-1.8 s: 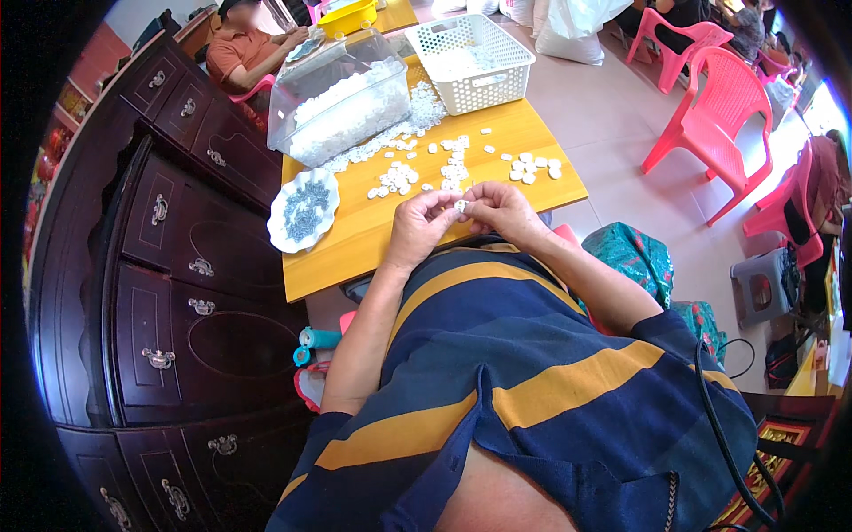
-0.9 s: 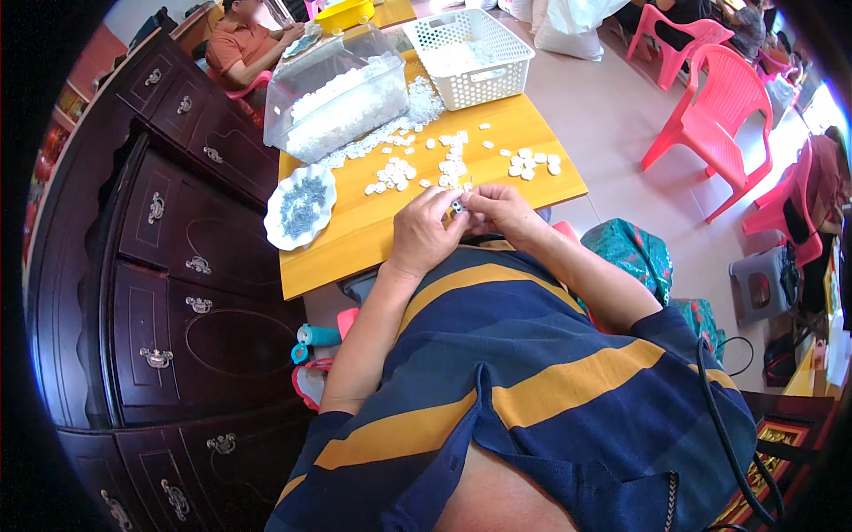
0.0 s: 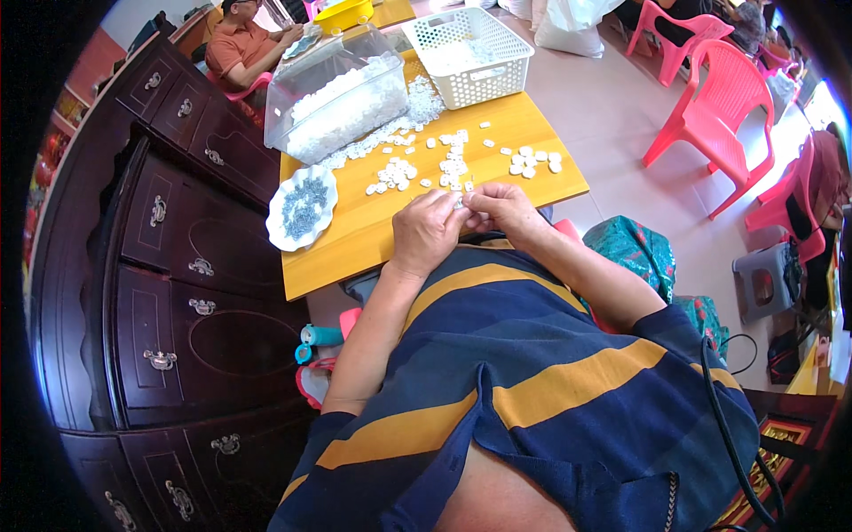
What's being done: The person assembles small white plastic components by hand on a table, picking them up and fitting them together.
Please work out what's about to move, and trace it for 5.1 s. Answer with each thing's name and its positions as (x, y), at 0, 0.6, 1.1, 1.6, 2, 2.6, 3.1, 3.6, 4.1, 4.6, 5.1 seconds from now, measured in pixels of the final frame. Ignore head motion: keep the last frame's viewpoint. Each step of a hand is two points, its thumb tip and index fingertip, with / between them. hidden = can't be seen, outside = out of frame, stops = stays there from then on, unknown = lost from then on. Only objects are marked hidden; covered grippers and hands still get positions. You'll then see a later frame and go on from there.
small white plastic component: (459, 203) hidden hidden hidden (534, 176) stops
small white plastic base with dark center: hidden (469, 186) (469, 186) (469, 186) (457, 186) (455, 193) (452, 200) stops
left hand: (465, 209)/(460, 197) (462, 188)/(457, 183) (470, 169)/(465, 172) (443, 158)/(438, 162) (426, 186)/(427, 185) (434, 191)/(435, 190) (445, 196)/(447, 195) stops
right hand: (466, 196)/(466, 206) (524, 175)/(530, 179) (534, 163)/(539, 165) (505, 165)/(510, 162) (465, 185)/(472, 179) (465, 195)/(467, 197) (459, 197)/(456, 197) (457, 192)/(455, 198) (459, 198)/(454, 189) (459, 200)/(460, 189) (459, 201)/(461, 192)

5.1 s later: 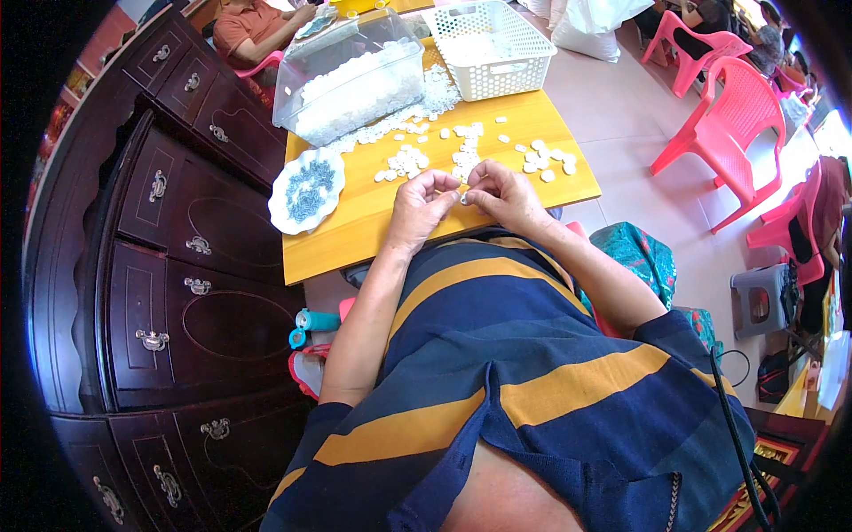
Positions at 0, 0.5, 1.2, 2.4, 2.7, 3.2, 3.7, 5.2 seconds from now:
small white plastic base with dark center: (465, 199) (464, 204) (481, 180) (472, 191) stops
left hand: (458, 193)/(457, 186) (460, 197)/(462, 188) (453, 178)/(451, 170) (446, 177)/(446, 167) (448, 192)/(448, 178) (445, 188)/(446, 179) (438, 180)/(439, 173) (435, 180)/(440, 170)
right hand: (470, 195)/(473, 185) (470, 200)/(474, 190) (483, 175)/(482, 170) (478, 181)/(476, 177) (477, 182)/(474, 179) (472, 189)/(471, 185) stops

